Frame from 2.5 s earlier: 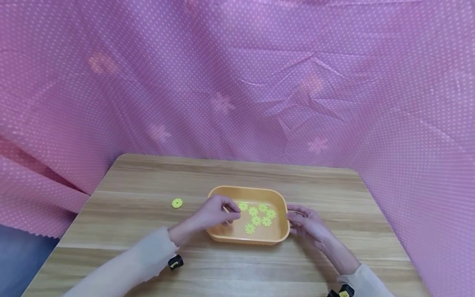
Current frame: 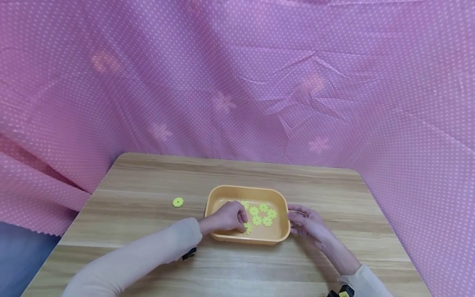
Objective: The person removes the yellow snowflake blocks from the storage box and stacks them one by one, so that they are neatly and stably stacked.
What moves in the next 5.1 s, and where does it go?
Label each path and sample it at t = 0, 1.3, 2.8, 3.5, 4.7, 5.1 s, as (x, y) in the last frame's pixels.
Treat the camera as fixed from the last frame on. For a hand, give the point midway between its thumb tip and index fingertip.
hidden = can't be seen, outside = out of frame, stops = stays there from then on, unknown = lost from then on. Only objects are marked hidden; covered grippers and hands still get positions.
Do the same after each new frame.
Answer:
yellow snowflake block: (248, 229) (237, 207) (194, 191) (179, 194) stops
left hand: (242, 227) (231, 205) (189, 190) (173, 194) (173, 198) (172, 198)

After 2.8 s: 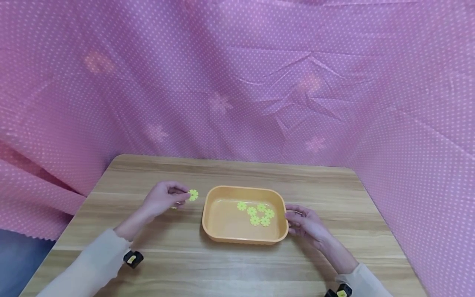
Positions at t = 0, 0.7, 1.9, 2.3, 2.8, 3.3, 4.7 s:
yellow snowflake block: (193, 195) (177, 199) (175, 202) stops
left hand: (187, 194) (171, 198) (170, 203) (169, 203) (170, 203) (168, 199) (217, 190)

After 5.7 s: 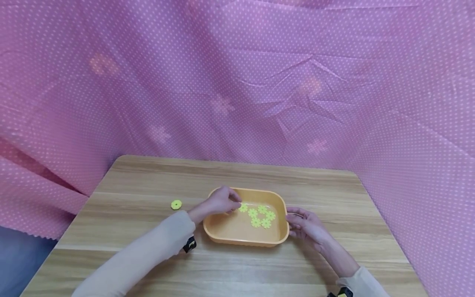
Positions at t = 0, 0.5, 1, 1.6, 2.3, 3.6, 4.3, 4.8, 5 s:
yellow snowflake block: (243, 208) (244, 207) (246, 211) (245, 215) (244, 216) (235, 210) (215, 198) (192, 194) (184, 196)
left hand: (237, 205) (241, 205) (243, 211) (242, 216) (240, 218) (232, 207) (211, 194) (189, 192) (180, 194)

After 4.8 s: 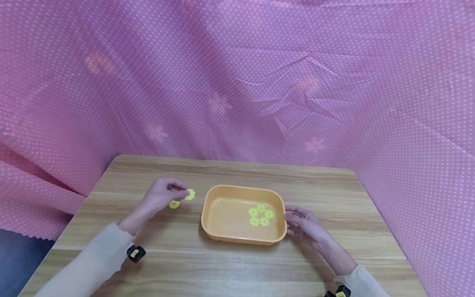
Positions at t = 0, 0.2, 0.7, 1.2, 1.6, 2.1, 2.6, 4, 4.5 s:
yellow snowflake block: (190, 194) (182, 195) (174, 201) (174, 202) (175, 195) (175, 191) (175, 190) hidden (175, 208)
left hand: (186, 191) (178, 193) (169, 200) (170, 200) (170, 194) (170, 189) (170, 189) (209, 195) (231, 199)
right hand: (279, 213) (279, 213) (279, 213) (279, 212) (276, 208) (273, 205) (273, 204) (283, 215) (282, 214)

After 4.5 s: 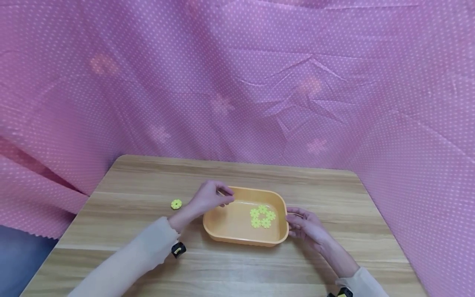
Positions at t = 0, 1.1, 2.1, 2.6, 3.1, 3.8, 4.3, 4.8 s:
yellow snowflake block: (256, 223) (256, 223) (258, 224) (257, 225) (254, 223) (245, 216) (235, 211) (228, 208)
left hand: (230, 196) (250, 219) (255, 225) (253, 226) (249, 222) (241, 213) (231, 208) (224, 205)

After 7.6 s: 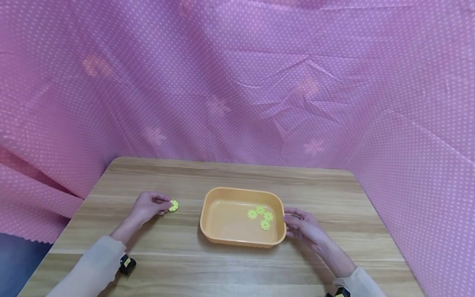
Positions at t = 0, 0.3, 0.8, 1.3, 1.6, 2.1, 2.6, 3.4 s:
left hand: (169, 203) (169, 203) (167, 203) (179, 195) (192, 194) (216, 197) (233, 202) (246, 209)

